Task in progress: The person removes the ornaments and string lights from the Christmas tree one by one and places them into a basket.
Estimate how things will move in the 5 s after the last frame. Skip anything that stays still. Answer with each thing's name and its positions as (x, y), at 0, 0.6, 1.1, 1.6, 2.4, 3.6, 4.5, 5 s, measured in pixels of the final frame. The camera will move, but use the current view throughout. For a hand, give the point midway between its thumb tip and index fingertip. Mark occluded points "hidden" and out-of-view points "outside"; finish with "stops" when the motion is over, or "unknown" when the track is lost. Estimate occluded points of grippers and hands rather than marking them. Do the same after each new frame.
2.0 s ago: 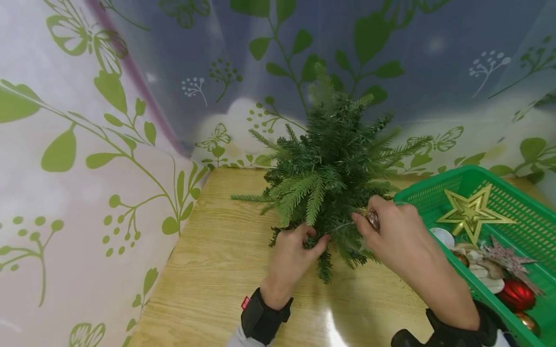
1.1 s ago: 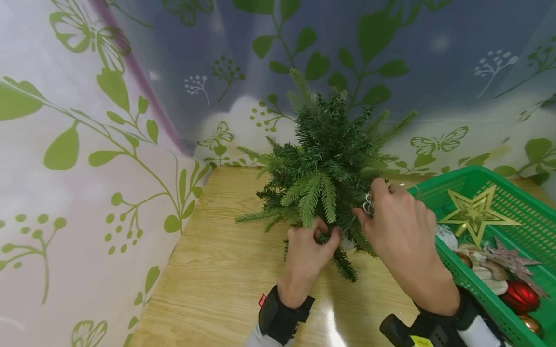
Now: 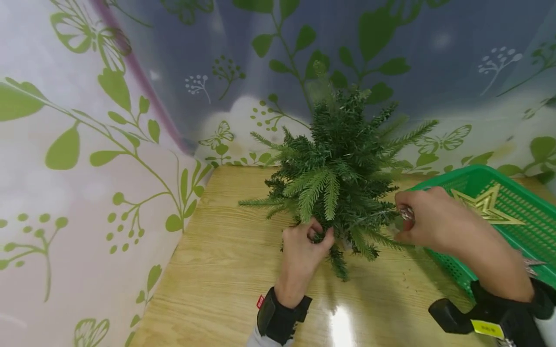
string lights with battery box: (404, 214) (397, 190) (381, 203) (393, 233) (391, 262) (371, 277) (387, 264) (369, 281)
left hand: (325, 231) (323, 230) (326, 230) (328, 229) (311, 224) (274, 219) (306, 236) (305, 239)
right hand: (391, 226) (399, 188) (377, 194) (358, 223) (366, 261) (352, 271) (365, 250) (340, 274)

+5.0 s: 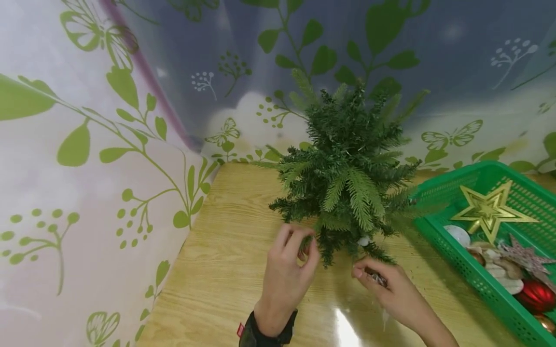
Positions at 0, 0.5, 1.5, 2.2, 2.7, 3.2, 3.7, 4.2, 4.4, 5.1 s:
small artificial Christmas tree: (347, 172) (357, 173) (360, 175) (362, 177) (362, 178) (367, 178) stops
string lights with battery box: (377, 279) (361, 286) (401, 276) (416, 280) (418, 283) stops
left hand: (312, 236) (317, 237) (289, 230) (286, 247) (302, 241) (329, 268) (335, 267) (301, 222) (308, 226) (320, 248)
right hand: (347, 271) (342, 281) (382, 268) (392, 267) (395, 271) stops

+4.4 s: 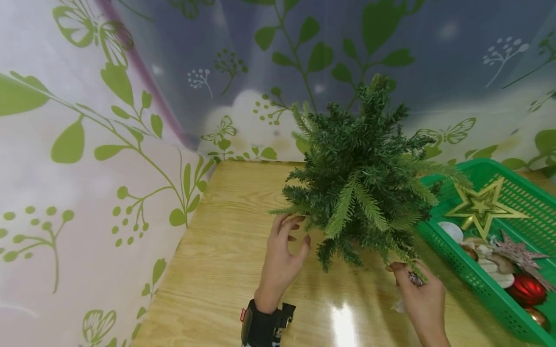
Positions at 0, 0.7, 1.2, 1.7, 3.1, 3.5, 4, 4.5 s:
string lights with battery box: (415, 279) (414, 282) (412, 284) (417, 281) (436, 240) (434, 242) (432, 242) (428, 243)
left hand: (305, 224) (316, 245) (350, 262) (374, 275) (319, 240) (313, 250) (293, 198) (298, 202)
right hand: (392, 265) (392, 268) (389, 271) (394, 265) (415, 236) stops

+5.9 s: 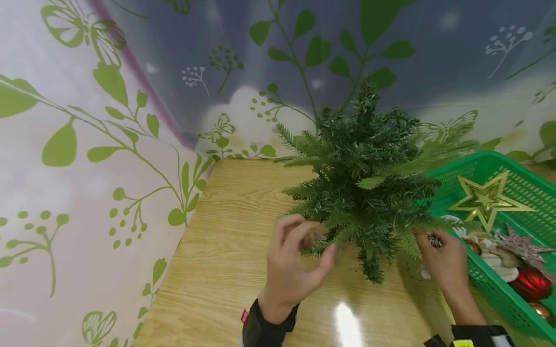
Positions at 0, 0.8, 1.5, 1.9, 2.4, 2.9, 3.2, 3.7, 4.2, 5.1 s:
small artificial Christmas tree: (367, 178) (366, 178) (366, 182) (364, 182) (362, 182) (360, 182) (359, 182) (355, 178) (352, 175) (347, 169)
string lights with battery box: (434, 241) (430, 244) (431, 245) (432, 245) (430, 242) (430, 243) (428, 246) (428, 248) (425, 251) (427, 253)
left hand: (321, 229) (303, 208) (312, 220) (295, 196) unknown
right hand: (410, 234) (411, 238) (411, 237) (411, 237) (410, 236) (408, 235) (415, 241) (408, 238) (401, 241) (403, 242)

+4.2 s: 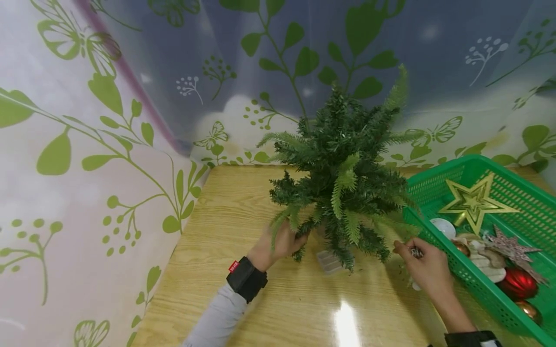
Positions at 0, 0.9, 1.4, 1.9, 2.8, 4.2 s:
small artificial Christmas tree: (344, 179) (339, 174) (338, 172) (340, 172) (338, 173) (329, 171)

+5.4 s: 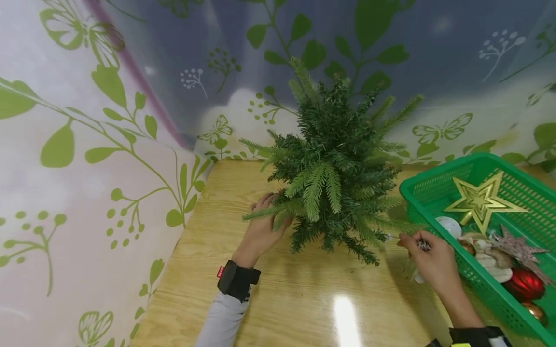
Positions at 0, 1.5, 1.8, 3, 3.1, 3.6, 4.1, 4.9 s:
string lights with battery box: (423, 246) (425, 256) (428, 258) (437, 258) (438, 258) (439, 255) (473, 236) (486, 207)
left hand: (289, 204) (360, 268) (329, 259) (288, 195) (285, 202) (288, 210) (289, 214) (289, 216)
right hand: (396, 237) (399, 246) (401, 247) (410, 248) (411, 248) (414, 245) (440, 223) (448, 197)

